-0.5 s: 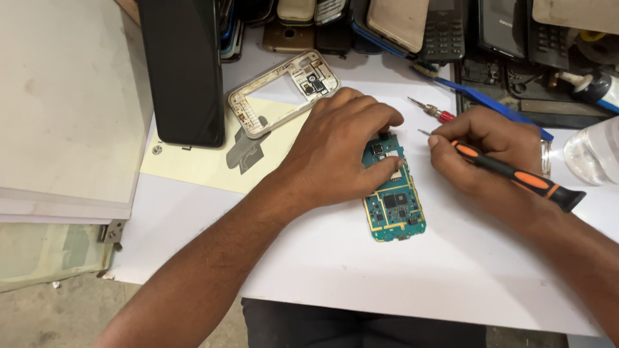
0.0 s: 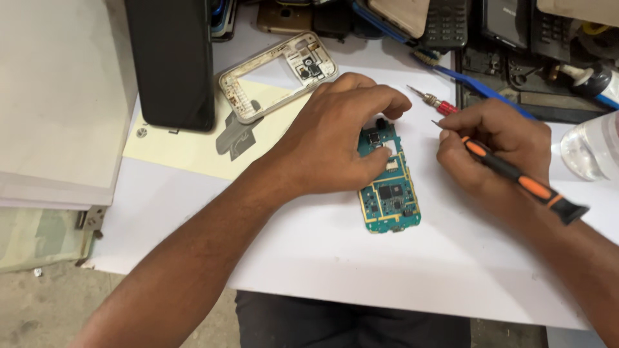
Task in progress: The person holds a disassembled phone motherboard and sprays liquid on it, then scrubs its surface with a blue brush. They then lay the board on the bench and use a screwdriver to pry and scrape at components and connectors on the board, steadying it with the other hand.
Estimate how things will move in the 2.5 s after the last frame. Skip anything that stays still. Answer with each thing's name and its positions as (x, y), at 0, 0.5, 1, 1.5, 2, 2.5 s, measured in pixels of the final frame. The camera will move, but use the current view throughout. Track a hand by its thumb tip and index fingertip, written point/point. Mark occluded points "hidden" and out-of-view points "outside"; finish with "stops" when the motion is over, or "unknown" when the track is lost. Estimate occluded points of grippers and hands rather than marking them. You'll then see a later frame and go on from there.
green phone motherboard: (386, 177) (385, 187) (386, 184) (385, 184) (385, 184) (396, 153)
orange and black screwdriver: (508, 171) (497, 190) (497, 182) (499, 178) (487, 198) (502, 175)
left hand: (378, 155)/(399, 112) (366, 164)/(399, 126) (372, 155)/(394, 112) (371, 157)/(390, 113) (376, 157)/(386, 117) (370, 151)/(374, 110)
right hand: (445, 137)/(448, 128) (444, 166)/(438, 138) (446, 167)/(442, 150) (439, 184)/(434, 172) (426, 198)/(417, 183) (446, 172)/(454, 159)

